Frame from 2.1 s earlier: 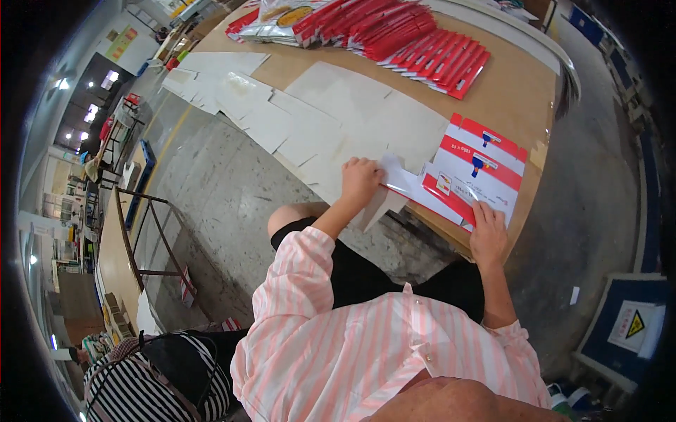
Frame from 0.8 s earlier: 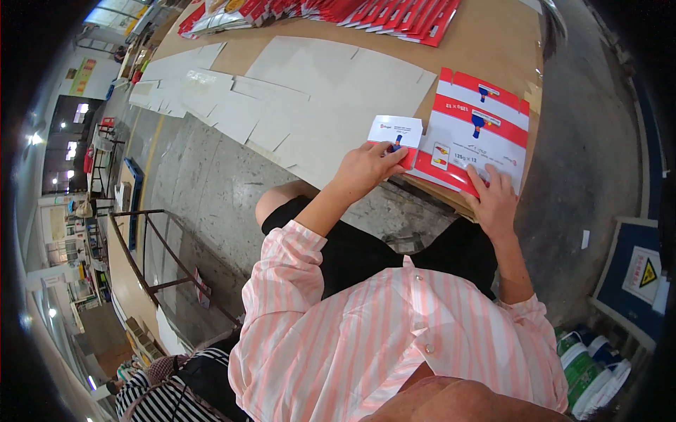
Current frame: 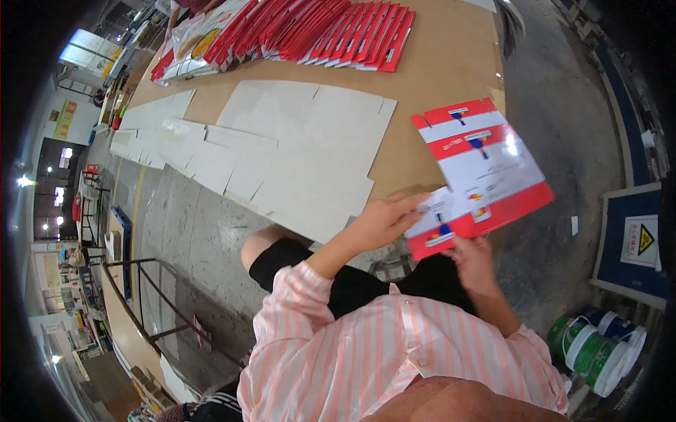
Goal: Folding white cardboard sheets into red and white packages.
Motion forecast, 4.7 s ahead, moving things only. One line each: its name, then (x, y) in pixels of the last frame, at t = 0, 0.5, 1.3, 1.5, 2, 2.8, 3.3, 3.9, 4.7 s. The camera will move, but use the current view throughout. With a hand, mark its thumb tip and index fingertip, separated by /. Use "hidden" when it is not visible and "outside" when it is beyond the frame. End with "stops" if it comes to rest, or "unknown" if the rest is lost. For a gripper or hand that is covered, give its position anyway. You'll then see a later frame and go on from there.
red and white carton sheet: (481, 179) (444, 57) (405, 39) stops
red and white carton sheet: (301, 153) (301, 153) (336, 134) (409, 161) (444, 170) (501, 164) (442, 156) (421, 167) (426, 171)
left hand: (418, 221)/(423, 203) (342, 252)/(335, 210) (356, 219)/(361, 207) (373, 228)/(378, 215) (367, 185)/(360, 177) (404, 198)/(414, 181) (412, 205)/(411, 189) (342, 190)/(332, 181) (303, 178)/(318, 187)
right hand: (460, 232)/(455, 222) (484, 85)/(482, 73) (394, 220)/(382, 207) (452, 223)/(449, 208) (478, 234)/(481, 214) (494, 201)/(517, 176) (464, 198)/(462, 173) (452, 200)/(440, 179) (462, 204)/(454, 180)

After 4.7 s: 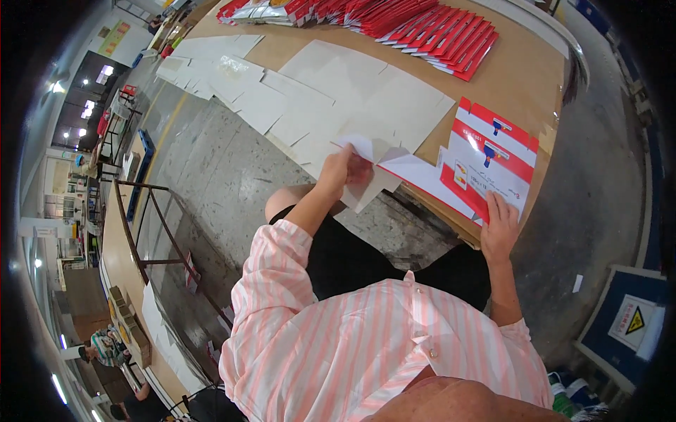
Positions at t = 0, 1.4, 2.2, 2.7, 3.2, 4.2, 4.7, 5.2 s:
red and white carton sheet: (473, 172) (533, 159) (484, 60) stops
red and white carton sheet: (364, 105) (364, 105) (364, 105) (405, 159) (473, 181) (472, 168) (476, 165) (473, 173)
left hand: (352, 146)/(363, 159) (421, 191)/(429, 162) (357, 210)/(365, 180) (428, 237)/(439, 220) (420, 173)/(412, 169) (470, 226)/(478, 211) (451, 174)/(452, 147) (388, 173)/(388, 160)
right hand: (490, 218)/(490, 193) (529, 224)/(526, 210) (481, 78)/(487, 72) (468, 225)/(469, 215) (510, 254)/(515, 238) (483, 204)/(486, 182) (487, 211)/(494, 192) (480, 218)/(480, 194)

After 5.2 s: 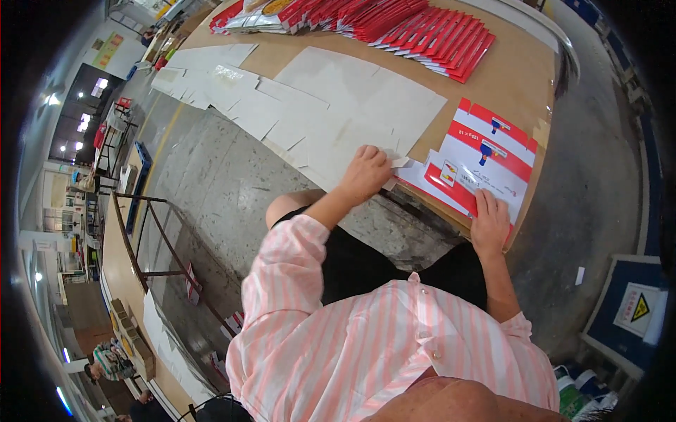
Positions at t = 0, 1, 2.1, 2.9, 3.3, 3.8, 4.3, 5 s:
red and white carton sheet: (472, 171) (474, 172) (540, 155) (484, 64) stops
red and white carton sheet: (354, 116) (354, 116) (354, 116) (361, 121) (422, 146) (473, 182) (479, 167) (478, 171)
left hand: (388, 176)/(388, 162) (395, 169)/(396, 157) (411, 187)/(418, 159) (351, 199)/(356, 187) (419, 231)/(428, 213) (402, 173)/(391, 166) (443, 195)/(451, 183) (453, 236)/(468, 218)
right hand: (481, 216)/(480, 192) (463, 218)/(474, 195) (548, 223)/(545, 209) (494, 85)/(500, 81) (453, 215)/(454, 202) (503, 251)/(510, 240) (509, 215)/(532, 197) (487, 213)/(489, 191)

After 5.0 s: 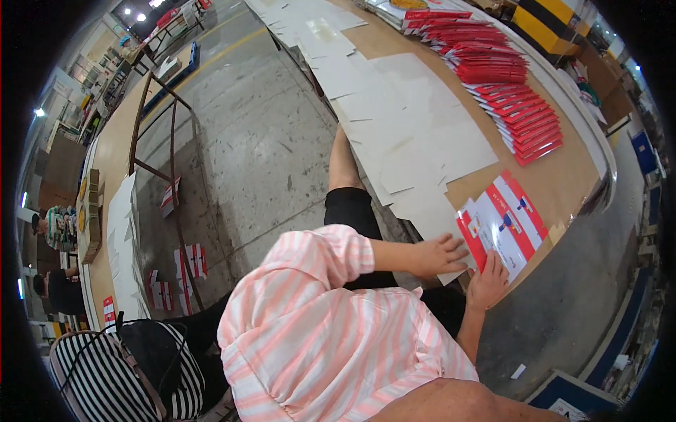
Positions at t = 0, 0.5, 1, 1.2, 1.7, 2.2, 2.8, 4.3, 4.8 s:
red and white carton sheet: (491, 232) (491, 229) (492, 236) (496, 234) (491, 231) (493, 233) (500, 235) (536, 162) (543, 157)
red and white carton sheet: (423, 132) (423, 132) (423, 132) (423, 132) (423, 132) (423, 132) (423, 132) (423, 132) (437, 134)
left hand: (448, 274)/(468, 265) (464, 210)/(469, 182) (439, 213)/(438, 203) (421, 198)/(426, 182) (442, 167)/(439, 139) (418, 147)/(421, 157) (448, 224)/(457, 208) (378, 205)/(400, 178) (411, 170)/(428, 158)
right hand: (482, 270)/(494, 252) (488, 270)/(497, 254) (494, 273)/(502, 256) (497, 273)/(505, 257) (492, 276)/(502, 256) (484, 277)/(496, 257) (468, 269)/(488, 257) (534, 166)/(540, 166) (499, 219)/(509, 203)

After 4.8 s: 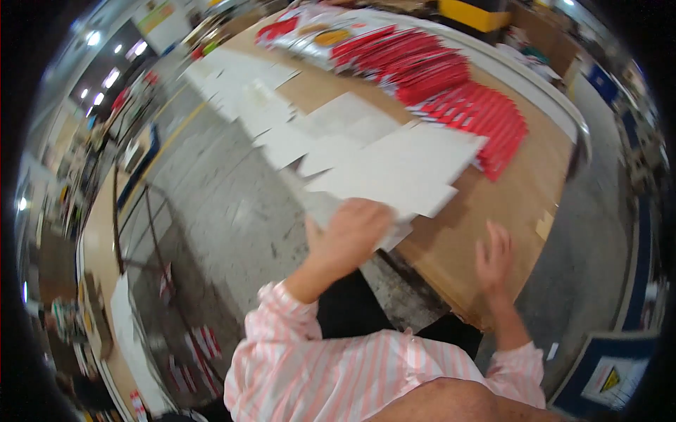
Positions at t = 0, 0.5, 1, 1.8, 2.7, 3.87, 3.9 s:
red and white carton sheet: (396, 177) (475, 261) (495, 255) (490, 248) (476, 253) (482, 257) (482, 258)
left hand: (376, 232)/(390, 215) (399, 247)/(396, 244) (453, 271)/(458, 262) (463, 305)/(480, 290) (400, 236)/(395, 226) (403, 229)/(406, 221) (415, 243)/(419, 231)
right hand: (482, 242)/(488, 222) (505, 330)/(507, 324) (507, 307)/(523, 292) (488, 284)/(496, 265) (477, 296)/(483, 274) (470, 296)/(482, 277) (467, 296)/(480, 277)

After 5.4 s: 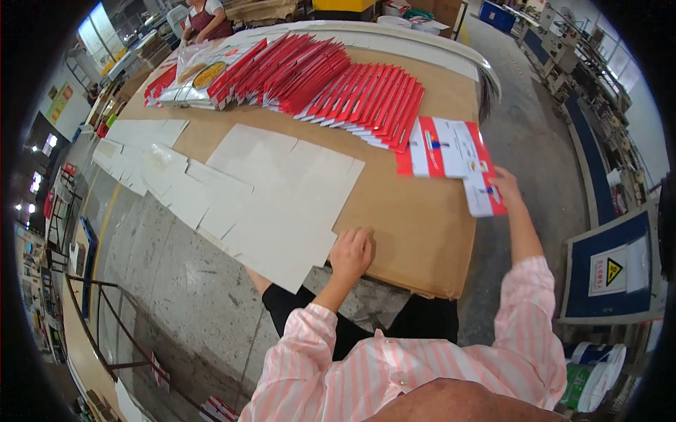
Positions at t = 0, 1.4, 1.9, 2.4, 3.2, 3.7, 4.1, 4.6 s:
red and white carton sheet: (459, 158) (420, 121) stops
red and white carton sheet: (280, 200) (344, 221) (426, 234) (433, 226) (419, 237) (418, 232) (429, 233) (430, 232)
left hand: (368, 241)/(370, 232) (368, 292)/(367, 280) (354, 252)/(351, 244) (410, 260)/(407, 250) (396, 311)/(416, 285) (354, 242)/(344, 225) (348, 260)/(346, 248) (319, 232)/(311, 220)
right hand: (489, 181)/(489, 168) (393, 294)/(393, 275) (481, 290)/(482, 283) (461, 264)/(473, 239) (438, 272)/(435, 253) (438, 271)/(437, 250) (442, 273)/(443, 250) (443, 272)/(444, 250)

